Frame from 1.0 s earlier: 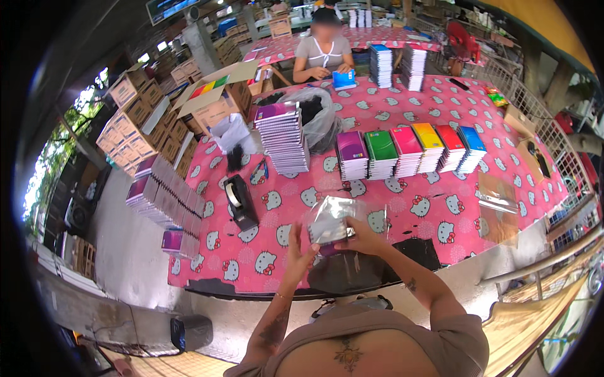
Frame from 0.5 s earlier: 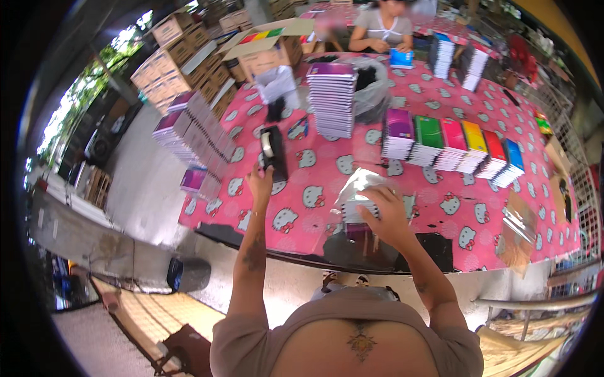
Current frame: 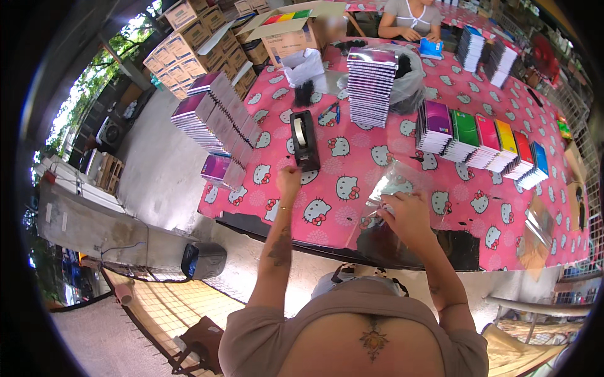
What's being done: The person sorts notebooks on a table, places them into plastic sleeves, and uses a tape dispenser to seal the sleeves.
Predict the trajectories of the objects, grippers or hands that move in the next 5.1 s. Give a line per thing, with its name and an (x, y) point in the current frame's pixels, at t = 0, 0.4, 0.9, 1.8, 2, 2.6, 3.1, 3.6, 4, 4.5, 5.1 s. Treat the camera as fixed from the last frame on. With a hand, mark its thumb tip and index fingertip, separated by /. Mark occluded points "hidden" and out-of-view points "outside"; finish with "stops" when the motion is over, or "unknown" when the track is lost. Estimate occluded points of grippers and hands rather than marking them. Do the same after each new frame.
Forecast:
purple spiral notebook stack in clear plastic sleeve: (389, 209) (388, 206) (404, 201) (397, 209) (398, 213) (394, 212) (398, 206) (395, 207) (396, 214) (394, 208) (395, 207)
left hand: (298, 169)/(299, 167) (378, 200)/(385, 193) (391, 198)/(397, 194) (390, 202)/(391, 187) (391, 211)/(397, 190) (400, 200)/(394, 196) (332, 144)/(324, 135) (387, 209)/(385, 179) (392, 217)/(395, 207) (393, 198)/(389, 194) (302, 156)/(305, 157)
right hand: (380, 214)/(382, 199) (383, 212)/(388, 199) (428, 204)/(428, 190) (400, 202)/(398, 186) (404, 217)/(401, 196) (401, 211)/(405, 196) (401, 213)/(402, 202) (404, 214)/(407, 207) (405, 216)/(404, 209) (400, 204)/(408, 190) (402, 203)/(399, 194)

